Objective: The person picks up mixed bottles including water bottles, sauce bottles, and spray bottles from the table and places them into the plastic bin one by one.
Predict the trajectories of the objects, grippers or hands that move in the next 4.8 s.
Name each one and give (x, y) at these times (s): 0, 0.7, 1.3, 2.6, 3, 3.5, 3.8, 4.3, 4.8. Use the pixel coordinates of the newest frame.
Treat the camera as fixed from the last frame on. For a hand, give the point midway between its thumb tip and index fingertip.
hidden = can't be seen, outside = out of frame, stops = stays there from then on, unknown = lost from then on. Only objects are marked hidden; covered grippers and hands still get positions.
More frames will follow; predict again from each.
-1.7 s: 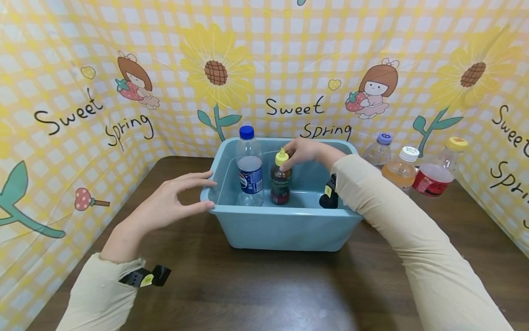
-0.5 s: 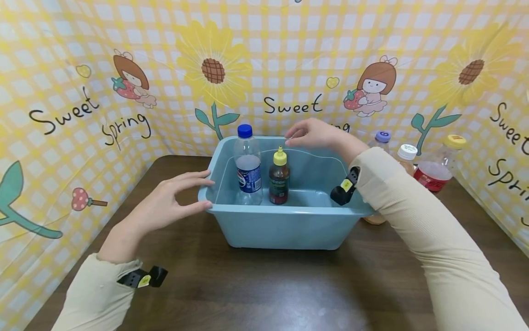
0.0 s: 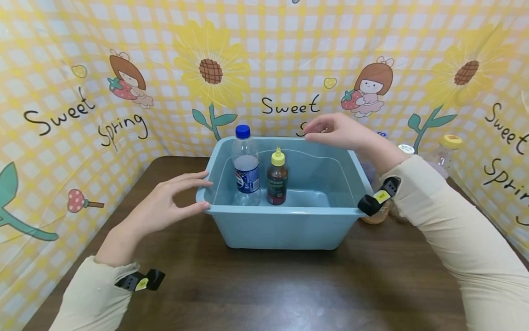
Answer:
clear cola bottle with red label and yellow cap: (441, 164) (441, 164) (441, 164) (425, 179) (425, 181) (424, 181) (426, 179) (430, 176) (433, 172)
right hand: (295, 136) (326, 134) (368, 134) (443, 142) (437, 147) (435, 149) (436, 146) (442, 141) (444, 134)

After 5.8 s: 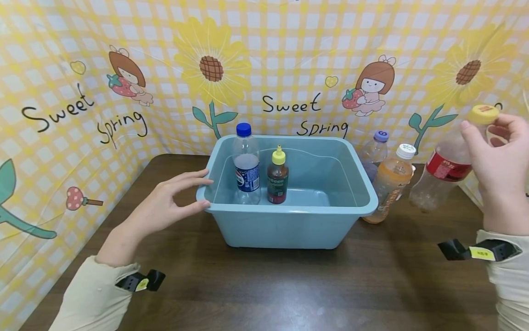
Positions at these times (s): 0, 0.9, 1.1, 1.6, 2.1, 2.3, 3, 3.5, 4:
clear cola bottle with red label and yellow cap: (446, 165) (450, 157) (448, 157) (438, 154) (428, 148) (422, 145) (399, 131) (383, 121) (362, 120)
right hand: (461, 119) (466, 106) (463, 105) (451, 99) (437, 90) (426, 88) (399, 79) (384, 71) (357, 74)

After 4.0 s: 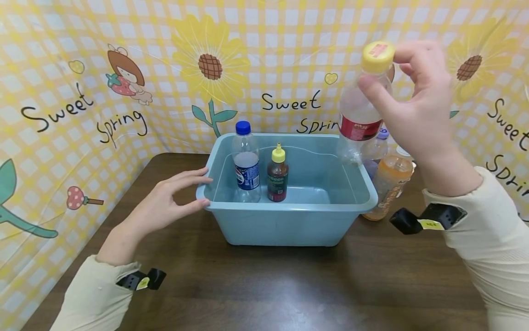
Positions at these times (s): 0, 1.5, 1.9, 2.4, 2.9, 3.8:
clear cola bottle with red label and yellow cap: (361, 118) (329, 142) (322, 150) (319, 154) (314, 158) (309, 161)
right hand: (356, 71) (319, 102) (314, 115) (311, 122) (307, 127) (300, 131)

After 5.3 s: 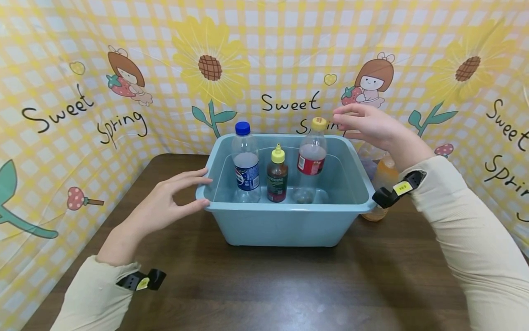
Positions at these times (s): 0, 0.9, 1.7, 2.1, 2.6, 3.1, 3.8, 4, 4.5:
orange-label drink bottle with white cap: (386, 180) (386, 180) (386, 180) (386, 180) (390, 181) (390, 181) (389, 180) (390, 177) (391, 170)
right hand: (323, 118) (368, 105) (397, 121) (393, 140) (389, 151) (385, 153) (383, 151) (384, 148) (385, 141)

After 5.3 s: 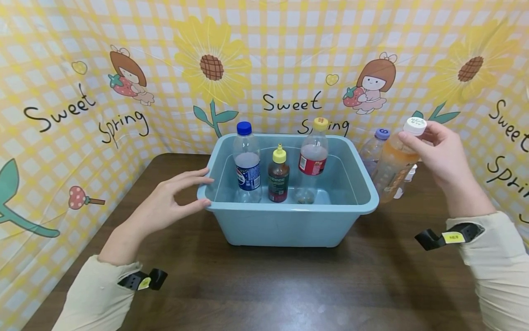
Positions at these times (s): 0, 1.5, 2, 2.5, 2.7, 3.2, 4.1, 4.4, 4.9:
orange-label drink bottle with white cap: (396, 162) (394, 144) (388, 135) (379, 130) (374, 129) (359, 130) (334, 149) (327, 154) (316, 164)
right hand: (391, 132) (387, 112) (380, 106) (367, 105) (362, 104) (346, 105) (319, 117) (314, 119) (303, 131)

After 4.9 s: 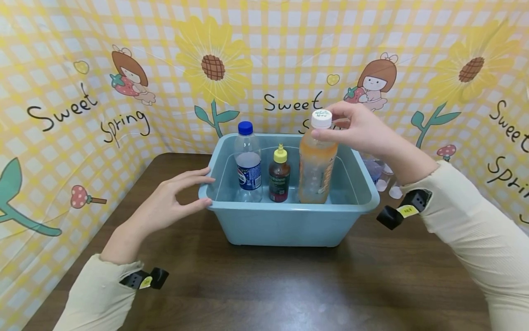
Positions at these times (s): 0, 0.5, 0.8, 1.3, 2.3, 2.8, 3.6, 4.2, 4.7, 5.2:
orange-label drink bottle with white cap: (317, 164) (301, 172) (297, 173) (289, 172) (272, 178) (261, 179) (251, 181) stops
right hand: (304, 131) (293, 142) (289, 144) (281, 145) (261, 153) (250, 155) (239, 160) (236, 165) (236, 156) (249, 140)

